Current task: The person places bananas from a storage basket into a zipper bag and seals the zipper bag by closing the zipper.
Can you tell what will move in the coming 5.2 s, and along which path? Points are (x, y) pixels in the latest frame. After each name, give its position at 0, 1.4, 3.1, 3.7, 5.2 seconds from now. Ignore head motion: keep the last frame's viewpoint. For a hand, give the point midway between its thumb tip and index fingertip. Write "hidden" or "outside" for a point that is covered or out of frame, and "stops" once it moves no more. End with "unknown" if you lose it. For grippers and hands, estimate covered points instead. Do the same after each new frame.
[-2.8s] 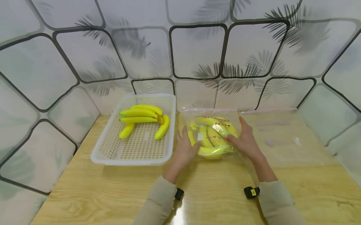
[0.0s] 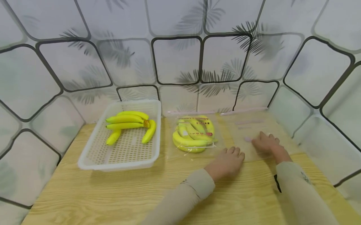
clear zipper bag with pink zip and white slider: hidden (257, 140) (253, 132) (257, 134) (251, 134)
left hand: (241, 158) (240, 153) (244, 164) (232, 167) (216, 139)

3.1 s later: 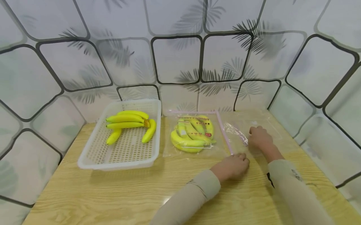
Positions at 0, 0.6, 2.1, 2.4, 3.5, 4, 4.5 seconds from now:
clear zipper bag with pink zip and white slider: (254, 133) (258, 135) (252, 135) (237, 141) (219, 139) (207, 135) (207, 135)
left hand: (244, 165) (232, 167) (216, 139) (212, 139) (197, 135) (182, 128) (188, 130)

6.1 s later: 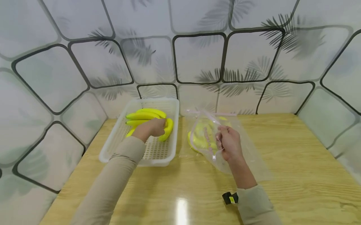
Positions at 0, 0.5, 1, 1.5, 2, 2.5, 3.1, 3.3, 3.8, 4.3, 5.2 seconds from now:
bunch of yellow bananas: (144, 116) (145, 117) (151, 118) (154, 125) (161, 114) (175, 122) (190, 144) (191, 145) (193, 141) (196, 139) (200, 138)
left hand: (164, 127) (167, 122) (152, 123) (147, 119) (151, 119) (155, 132) (169, 149) (171, 148) (175, 145) (177, 145) (182, 144)

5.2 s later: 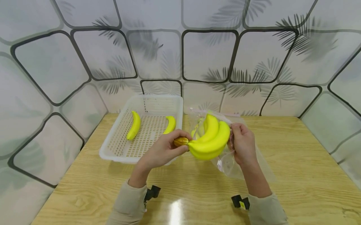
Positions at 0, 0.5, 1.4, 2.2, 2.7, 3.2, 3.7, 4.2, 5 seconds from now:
clear zipper bag with pink zip and white slider: (236, 148) (237, 149) (240, 143) (249, 144) (249, 142) (242, 146) (240, 144) (235, 144) (231, 145)
bunch of yellow bananas: (211, 140) (212, 139) (217, 137) (220, 142) (219, 145) (218, 144) (221, 141) (226, 144) (226, 145)
left hand: (190, 145) (192, 144) (198, 145) (201, 147) (196, 147) (195, 144) (202, 143) (209, 146) (202, 147)
right hand: (231, 126) (232, 125) (233, 124) (234, 127) (237, 127) (242, 130) (241, 125) (243, 120) (246, 119)

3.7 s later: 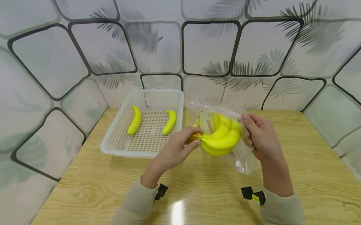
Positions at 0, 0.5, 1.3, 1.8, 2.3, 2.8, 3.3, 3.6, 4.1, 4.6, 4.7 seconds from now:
clear zipper bag with pink zip and white slider: (240, 139) (236, 139) (231, 140) (232, 137) (264, 131) (256, 145) (244, 149) (247, 154) stops
bunch of yellow bananas: (222, 136) (226, 139) (227, 140) (236, 141) (262, 139) (265, 163) (257, 166) (259, 164) stops
left hand: (202, 138) (209, 141) (202, 142) (201, 130) (229, 111) (219, 132) (208, 140) (207, 139) (201, 133) (175, 124) (175, 126)
right hand: (242, 120) (244, 115) (247, 114) (250, 113) (302, 109) (268, 115) (241, 121) (231, 124) (227, 124) stops

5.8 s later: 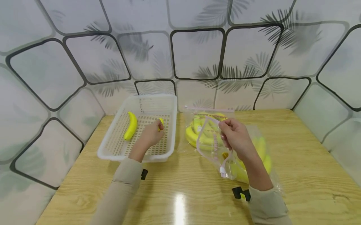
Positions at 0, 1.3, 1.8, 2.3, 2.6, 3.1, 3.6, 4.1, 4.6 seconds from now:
single yellow banana: (161, 124) (158, 116) (179, 130) (193, 140) (197, 144) (204, 150) (207, 153) stops
left hand: (163, 131) (150, 120) (171, 131) (186, 138) (192, 145) (198, 147) (199, 148) (199, 150) (202, 150)

